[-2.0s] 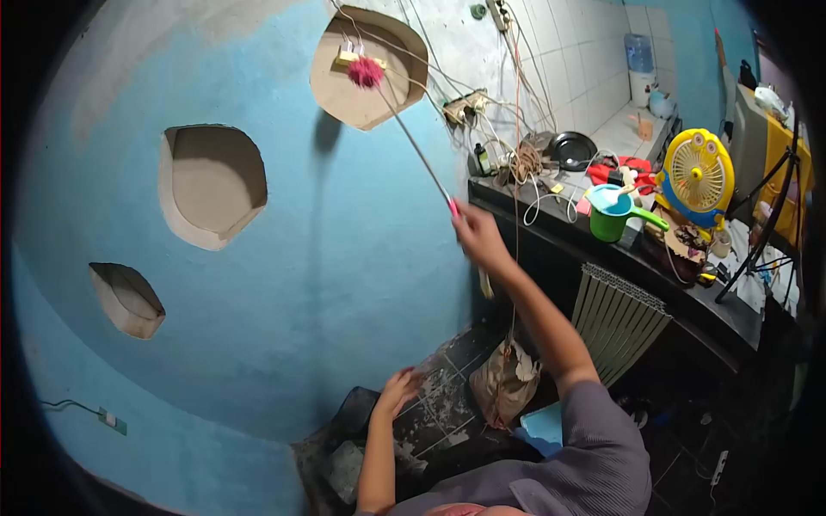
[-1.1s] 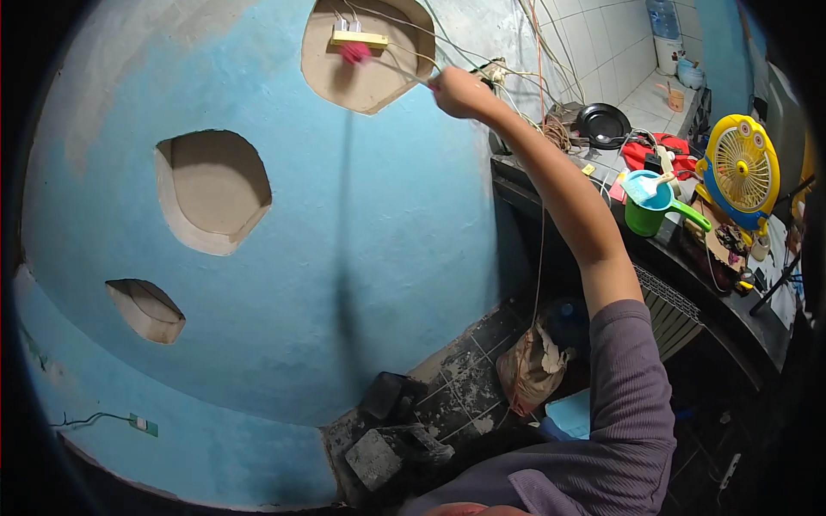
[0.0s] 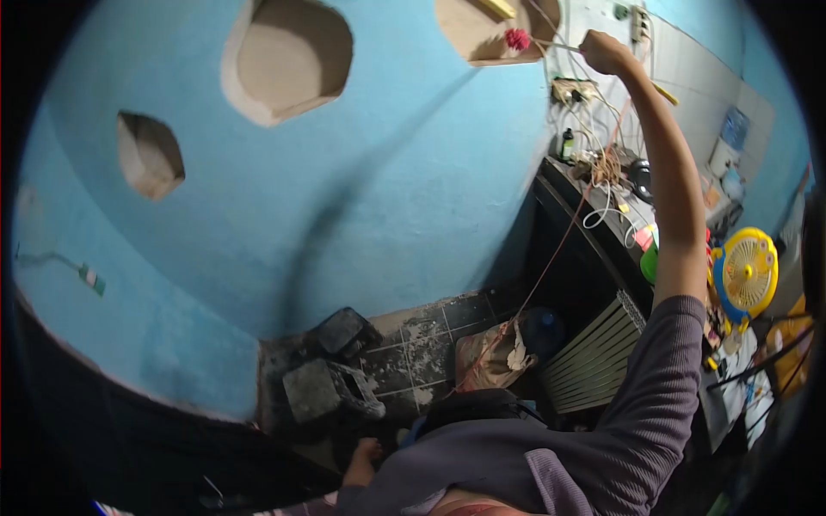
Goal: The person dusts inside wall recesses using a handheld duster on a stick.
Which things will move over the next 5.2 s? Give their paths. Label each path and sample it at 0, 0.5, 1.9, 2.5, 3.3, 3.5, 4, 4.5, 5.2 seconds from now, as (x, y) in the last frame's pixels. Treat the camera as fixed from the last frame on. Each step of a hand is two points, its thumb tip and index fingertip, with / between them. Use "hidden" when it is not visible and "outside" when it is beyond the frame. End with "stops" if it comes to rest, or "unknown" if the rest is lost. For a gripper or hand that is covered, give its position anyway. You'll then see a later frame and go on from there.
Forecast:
pink duster on a stick: (551, 45) (551, 49) (524, 64) (499, 43) (482, 8) (486, 46) outside (486, 43) (545, 54)
left hand: (378, 440)/(379, 441) (384, 448)/(385, 450) (399, 481)/(396, 478) (392, 478)/(390, 475) (398, 478)/(394, 476) (396, 476)/(392, 475) (390, 465)/(387, 467) (399, 451)/(393, 452) (400, 472)/(395, 472)
right hand: (583, 51)/(588, 54) (589, 63)/(591, 63) (556, 62)/(563, 62) (547, 44)/(554, 51) (521, 40)/(523, 37) (525, 65)/(530, 65) (515, 29)/(515, 27) (541, 51)/(545, 54) (573, 63)/(579, 64)

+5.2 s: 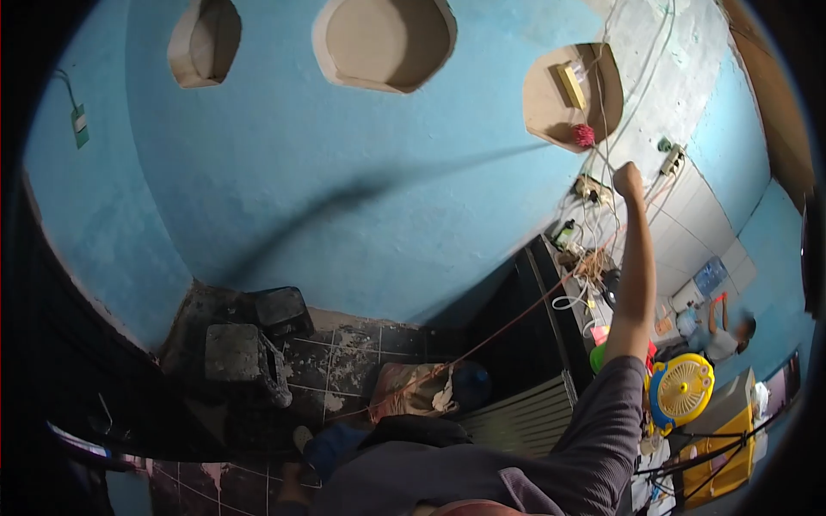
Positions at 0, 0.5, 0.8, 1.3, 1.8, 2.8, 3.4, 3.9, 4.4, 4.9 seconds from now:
pink duster on a stick: (600, 155) (577, 149) (587, 159) (576, 150) (590, 156) (570, 151) (561, 113) (595, 160) (571, 155) (608, 147)
left hand: (303, 469)/(296, 466) (304, 475)/(297, 472) (309, 473)/(302, 470) (314, 487)/(307, 483) (319, 466)/(316, 462) (313, 467)/(309, 466) (309, 474)/(303, 473) (307, 431)/(301, 421) (324, 352)/(324, 352) (331, 360)/(331, 361)
right hand: (618, 172)/(622, 175) (609, 162)/(614, 171) (609, 167)/(611, 174) (592, 151)/(595, 157) (608, 168)/(614, 172) (595, 162)/(599, 171) (591, 142)/(588, 146) (616, 174)/(619, 177) (601, 178)/(601, 178) (632, 171)/(633, 174)

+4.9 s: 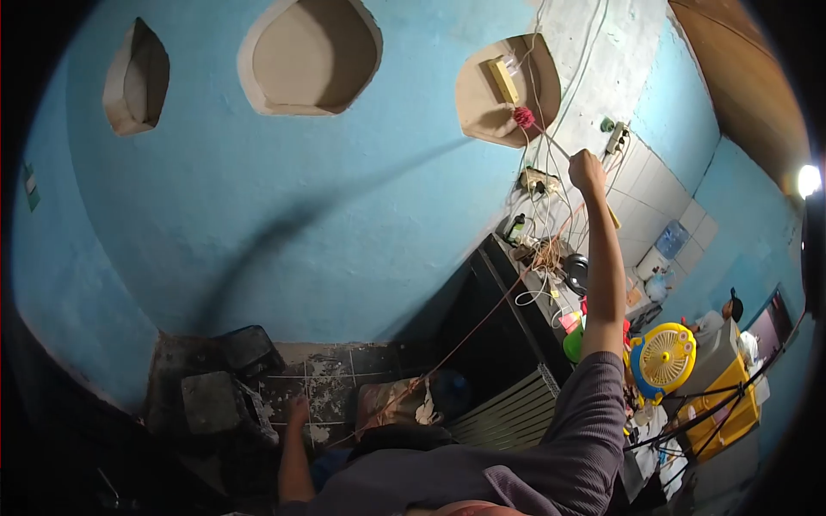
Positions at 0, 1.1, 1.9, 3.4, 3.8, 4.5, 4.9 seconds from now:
pink duster on a stick: (549, 139) (527, 113) (524, 156) (519, 145) (522, 145) (517, 158) (510, 112)
left hand: (305, 397)/(306, 397) (312, 473)/(312, 472) (315, 470)/(315, 467) (282, 476)/(283, 472) (282, 480)/(282, 476) (290, 502)/(288, 498) (288, 498)/(287, 496)
right hand: (577, 160)/(578, 163) (561, 151)/(559, 148) (552, 177)/(553, 179) (551, 172)/(550, 172) (555, 170)/(555, 172) (535, 172)/(540, 180) (532, 141)/(533, 149)

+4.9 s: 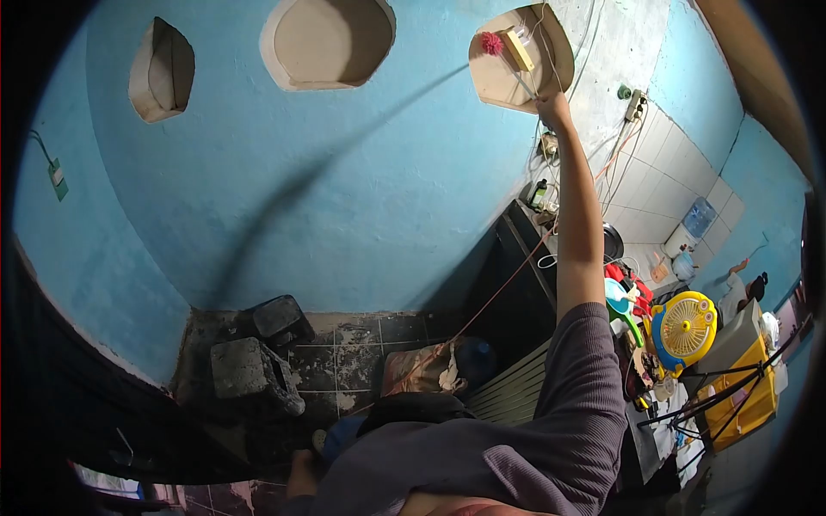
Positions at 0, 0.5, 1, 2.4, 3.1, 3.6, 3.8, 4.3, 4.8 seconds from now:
pink duster on a stick: (516, 74) (509, 83) (510, 112) (517, 88) (516, 113) (511, 111) (558, 98) (532, 84) (519, 88)
left hand: (306, 459)/(306, 457) (310, 463)/(309, 461) (311, 450)/(310, 449) (314, 452)/(314, 452) (315, 455)/(312, 449) (316, 454)/(310, 451) (315, 469)/(310, 471) (310, 459)/(308, 459) (318, 446)/(316, 447)
right hand: (539, 99)/(541, 107) (537, 110)/(543, 111) (532, 123)/(535, 128) (549, 90)/(558, 100) (546, 127)/(553, 135) (539, 102)/(544, 111) (558, 89)/(567, 102) (562, 97)/(567, 103) (568, 113)/(560, 103)

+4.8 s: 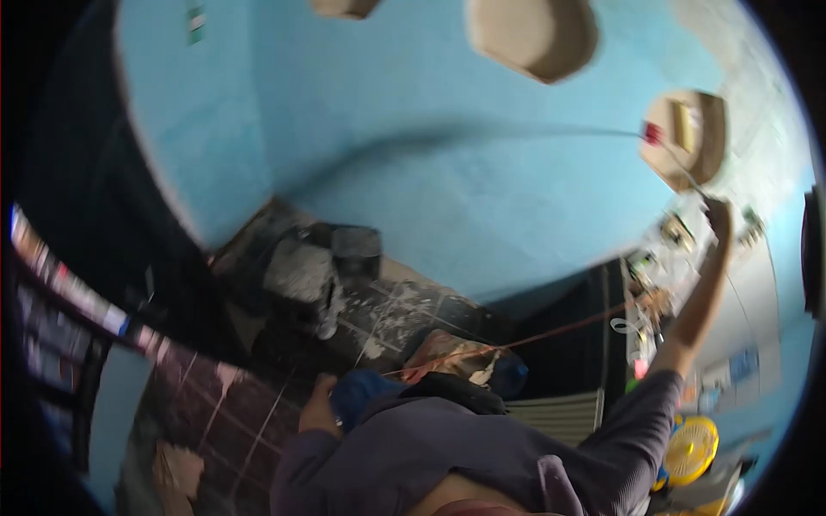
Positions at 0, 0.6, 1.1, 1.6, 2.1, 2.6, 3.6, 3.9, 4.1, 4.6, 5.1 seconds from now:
pink duster on a stick: (679, 166) (666, 183) (666, 160) (671, 185) (668, 185) (675, 198) (521, 261) (493, 280) (480, 287) (443, 273) (466, 273)
left hand: (334, 378)/(331, 377) (304, 389)/(299, 390) (305, 377)/(300, 377) (317, 363)/(313, 363) (311, 375)/(309, 374) (318, 372)/(315, 372) (482, 290)/(489, 300) (490, 318)/(492, 326) (478, 313)/(480, 321) (437, 293)/(438, 301) (453, 293)/(454, 303)
right hand: (706, 210)/(704, 198) (666, 175)/(671, 178) (669, 180)/(670, 186) (686, 201)/(687, 206) (685, 205)/(687, 212) (684, 218)/(686, 226) (512, 309)/(512, 303) (495, 335)/(493, 331) (571, 370)/(569, 370) (665, 474)/(660, 485) (664, 469)/(658, 480)

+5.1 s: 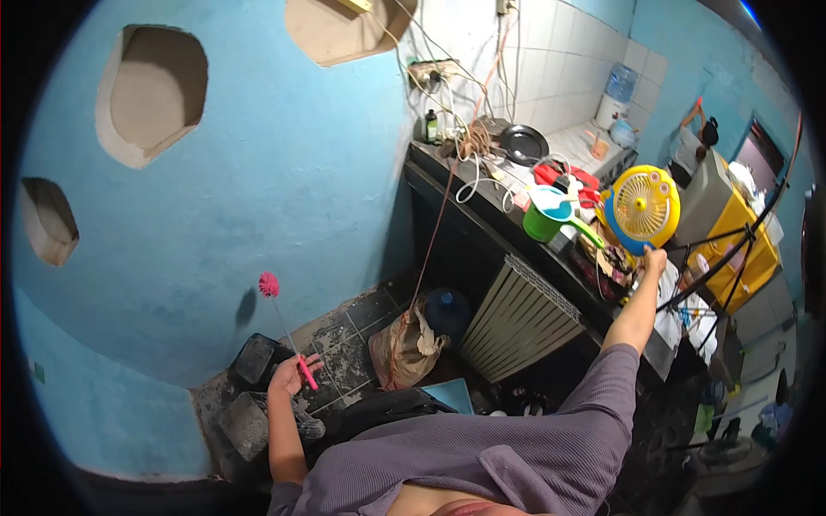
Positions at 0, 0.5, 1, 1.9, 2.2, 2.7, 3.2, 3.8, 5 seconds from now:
pink duster on a stick: (287, 332) (286, 319) (330, 256) (335, 70) (379, 33) (375, 63) (388, 41) (390, 40) (344, 69)
left hand: (298, 353)/(305, 360) (299, 341)/(310, 346) (357, 301)/(368, 300) (346, 214)/(329, 190) (335, 220)/(323, 200) (307, 252)/(299, 236) (304, 259)/(297, 246) (309, 264)/(303, 251) (310, 282)/(302, 269)
right hand: (645, 245)/(651, 256) (638, 240)/(648, 247) (387, 327)/(387, 315) (369, 85)/(373, 82) (405, 46)/(411, 47) (392, 74)/(400, 74) (400, 62)/(414, 63) (407, 60)/(417, 62) (394, 67)/(397, 69)

